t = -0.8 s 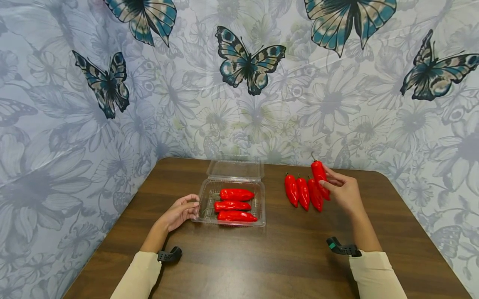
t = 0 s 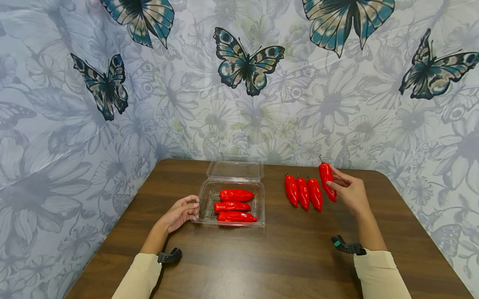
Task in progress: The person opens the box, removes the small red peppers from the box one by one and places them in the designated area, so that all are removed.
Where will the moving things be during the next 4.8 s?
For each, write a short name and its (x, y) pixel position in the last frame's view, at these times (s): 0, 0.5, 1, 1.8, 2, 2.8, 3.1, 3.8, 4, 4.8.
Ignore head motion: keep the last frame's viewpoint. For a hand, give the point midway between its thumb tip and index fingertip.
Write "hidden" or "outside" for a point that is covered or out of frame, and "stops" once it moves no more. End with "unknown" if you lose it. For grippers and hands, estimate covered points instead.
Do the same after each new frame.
small red pepper: (327, 180) (328, 185) (330, 187) (329, 190) (328, 190) (330, 193) stops
right hand: (331, 174) (332, 178) (332, 180) (332, 183) (331, 184) (331, 188) (330, 188) (331, 190) (331, 190) (335, 178)

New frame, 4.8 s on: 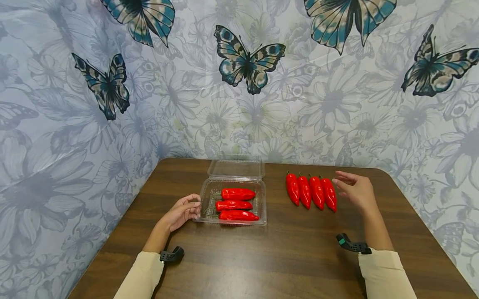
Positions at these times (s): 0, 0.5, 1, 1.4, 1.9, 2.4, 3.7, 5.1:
right hand: (336, 176) (328, 172) (317, 173) (306, 177) (290, 184) (270, 195) (235, 208) (233, 214)

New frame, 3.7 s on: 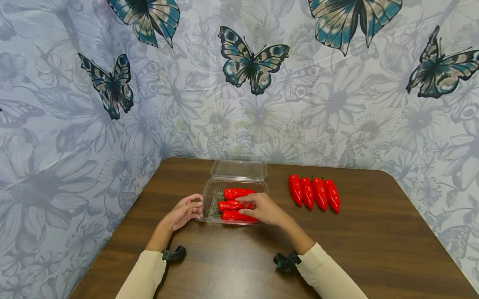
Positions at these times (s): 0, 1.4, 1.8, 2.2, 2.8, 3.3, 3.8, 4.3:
small red pepper: (239, 216) (238, 216) (238, 216) (238, 216) (238, 216) (241, 212) (241, 208) (241, 205)

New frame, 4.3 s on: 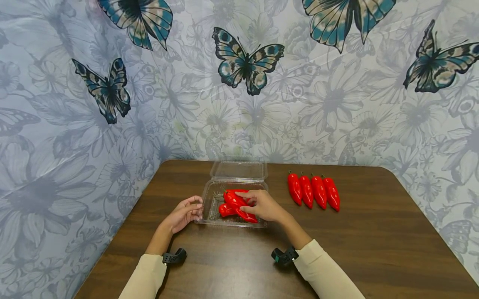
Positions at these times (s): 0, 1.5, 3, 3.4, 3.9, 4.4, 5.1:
small red pepper: (239, 206) (256, 189) (286, 174) (291, 172) (298, 170) (302, 168) (314, 175)
right hand: (237, 203) (255, 185) (287, 168) (294, 167) (300, 165) (306, 163) (318, 170)

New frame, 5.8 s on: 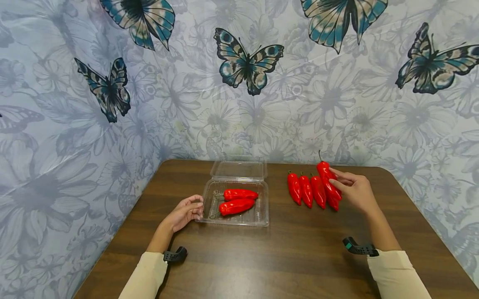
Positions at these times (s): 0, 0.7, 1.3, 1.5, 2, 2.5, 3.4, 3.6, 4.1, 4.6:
small red pepper: (329, 180) (335, 181) (337, 183) (337, 184) (340, 186) (342, 187) (342, 190) stops
right hand: (332, 175) (339, 176) (342, 178) (343, 179) (344, 181) (345, 182) (347, 185) (347, 186) stops

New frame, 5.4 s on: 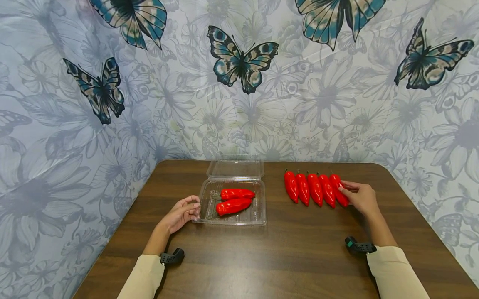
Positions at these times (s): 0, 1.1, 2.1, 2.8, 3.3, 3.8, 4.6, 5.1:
right hand: (342, 186) (350, 178) (344, 168) (333, 169) (324, 172) (313, 177) (290, 190) (272, 202)

